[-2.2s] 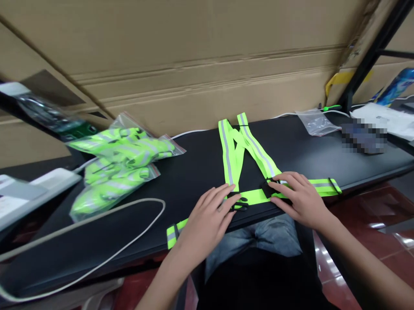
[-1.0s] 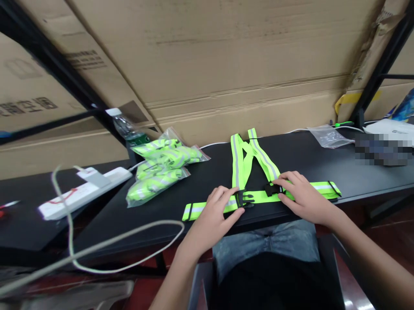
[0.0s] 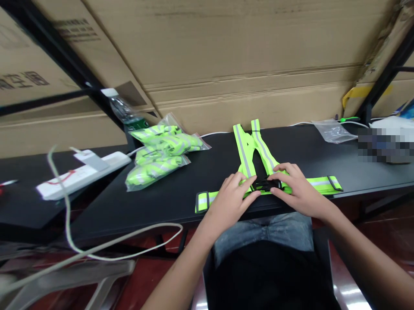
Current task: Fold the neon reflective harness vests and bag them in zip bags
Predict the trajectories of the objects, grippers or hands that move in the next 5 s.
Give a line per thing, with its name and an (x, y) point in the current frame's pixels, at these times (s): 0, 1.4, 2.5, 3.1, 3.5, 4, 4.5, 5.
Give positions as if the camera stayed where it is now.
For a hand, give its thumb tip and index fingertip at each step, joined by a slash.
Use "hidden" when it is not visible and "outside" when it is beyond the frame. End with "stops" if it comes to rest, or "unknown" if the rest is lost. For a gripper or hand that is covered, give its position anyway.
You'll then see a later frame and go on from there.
neon reflective harness vest: (259, 169) (257, 170) (257, 170) (253, 170) stops
left hand: (258, 192)/(257, 177) (264, 196)/(262, 182) (273, 210)/(273, 185) (269, 210)/(268, 190) (264, 207)/(264, 194) (261, 204)/(263, 188) stops
right hand: (274, 188)/(268, 181) (269, 192)/(257, 177) (319, 171)/(335, 178) (279, 179)/(285, 172) (269, 180)/(265, 177) (275, 185)/(263, 189) (265, 197)/(260, 183) (268, 205)/(272, 177)

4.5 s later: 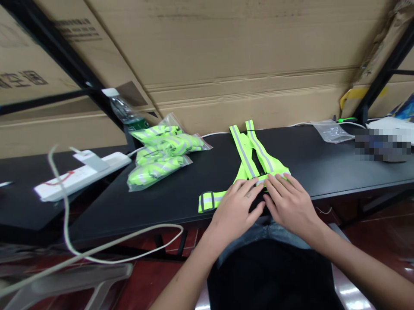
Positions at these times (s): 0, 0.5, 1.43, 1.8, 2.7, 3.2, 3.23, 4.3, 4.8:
neon reflective harness vest: (253, 168) (252, 167) (252, 168) (251, 164) (256, 155) (253, 154) (254, 155) (260, 160) (260, 176)
left hand: (262, 201)/(266, 184) (263, 201)/(265, 186) (218, 205)/(215, 197) (229, 182)/(218, 169) (284, 169)/(283, 166) (274, 171)/(277, 168) (272, 171)/(275, 167) (262, 190)/(259, 173) (260, 212)/(260, 195)
right hand: (268, 195)/(263, 182) (271, 203)/(274, 175) (259, 216)/(261, 179) (256, 218)/(261, 179) (260, 210)/(263, 185) (284, 181)/(276, 179) (283, 181)/(276, 178) (281, 186)/(275, 178) (289, 207)/(278, 203)

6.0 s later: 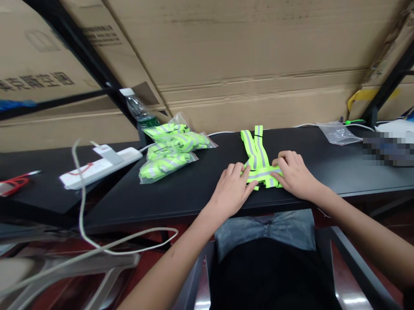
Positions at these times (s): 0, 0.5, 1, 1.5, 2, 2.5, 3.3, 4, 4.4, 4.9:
neon reflective harness vest: (260, 164) (259, 162) (261, 171) (266, 169) (268, 164) (266, 169) (260, 165) (261, 166) (263, 173) (266, 181)
left hand: (255, 180)/(251, 168) (260, 188)/(253, 171) (257, 202)/(256, 184) (263, 178)/(252, 189) (260, 165)/(255, 168) (266, 190)/(260, 178) (261, 171)/(252, 170) (259, 178)/(261, 168) (269, 209)/(261, 174) (261, 187)/(256, 185)
right hand: (272, 172)/(274, 167) (280, 190)/(269, 170) (275, 210)/(269, 184) (275, 184)/(277, 181) (271, 169)/(277, 167) (280, 184)/(275, 176) (272, 163)/(271, 167) (268, 181)/(264, 168) (273, 207)/(268, 177) (272, 190)/(273, 184)

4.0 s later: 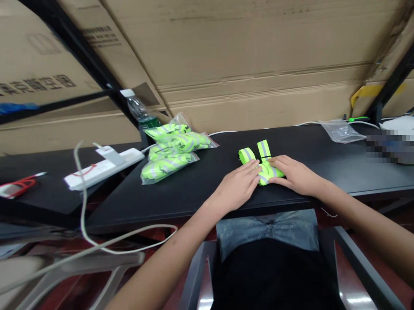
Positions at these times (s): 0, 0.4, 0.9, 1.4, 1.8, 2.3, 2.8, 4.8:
neon reflective harness vest: (262, 166) (264, 173) (267, 181) (271, 175) (272, 185) (277, 190) (285, 162) (331, 175)
clear zip bag: (342, 131) (342, 131) (342, 131) (342, 131) (342, 131) (342, 131) (342, 131) (270, 169)
left hand: (260, 179)/(262, 168) (271, 210)/(262, 174) (262, 188)/(257, 185) (263, 170)/(266, 166) (290, 213)/(273, 176) (277, 194)/(274, 179) (292, 166)/(287, 163) (277, 189)/(283, 169)
right hand: (270, 182)/(265, 168) (274, 207)/(269, 177) (273, 190)/(275, 184) (267, 165)/(270, 159) (278, 179)/(274, 183) (290, 177)/(280, 183) (307, 162)/(297, 149) (332, 138)/(327, 163)

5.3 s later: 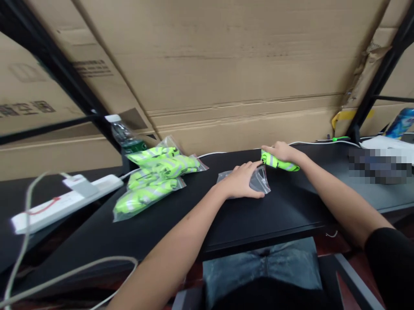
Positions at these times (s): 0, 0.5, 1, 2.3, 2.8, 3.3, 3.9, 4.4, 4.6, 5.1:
neon reflective harness vest: (279, 161) (270, 172) (273, 180) (262, 171) (259, 173) (269, 177) (271, 180) (265, 178) (261, 174) (250, 173)
clear zip bag: (246, 181) (239, 179) (237, 187) (230, 185) (235, 187) (239, 180) (234, 181) (233, 175) (233, 177) (229, 177)
left hand: (263, 196)/(263, 163) (262, 188)/(255, 155) (267, 194)/(257, 164) (249, 163)/(252, 162) (258, 167)/(254, 161) (258, 185)/(248, 162) (262, 193)/(256, 164) (265, 190)/(258, 162) (263, 185)/(255, 164) (259, 180)/(247, 164)
right hand: (262, 142)/(275, 156) (254, 161)/(268, 162) (254, 171)/(265, 165) (248, 169)/(258, 157) (252, 166)/(256, 152) (252, 170)/(258, 161) (253, 168)/(261, 162) (256, 166)/(255, 157) (256, 167)/(256, 165) (256, 164)/(258, 164)

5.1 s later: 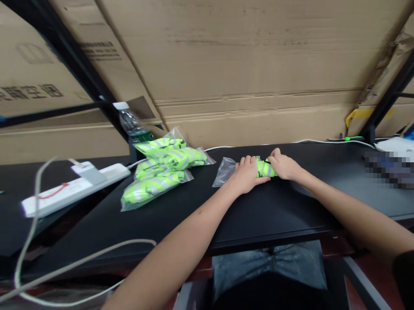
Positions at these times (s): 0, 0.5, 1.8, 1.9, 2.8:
neon reflective harness vest: (260, 169) (255, 167) (264, 187) (263, 182) (261, 178)
clear zip bag: (238, 172) (239, 173) (265, 186) (264, 181) (262, 177)
right hand: (267, 160)/(269, 160) (261, 160)/(265, 161) (266, 152)/(265, 151) (266, 151)/(268, 151) (277, 147)/(279, 144)

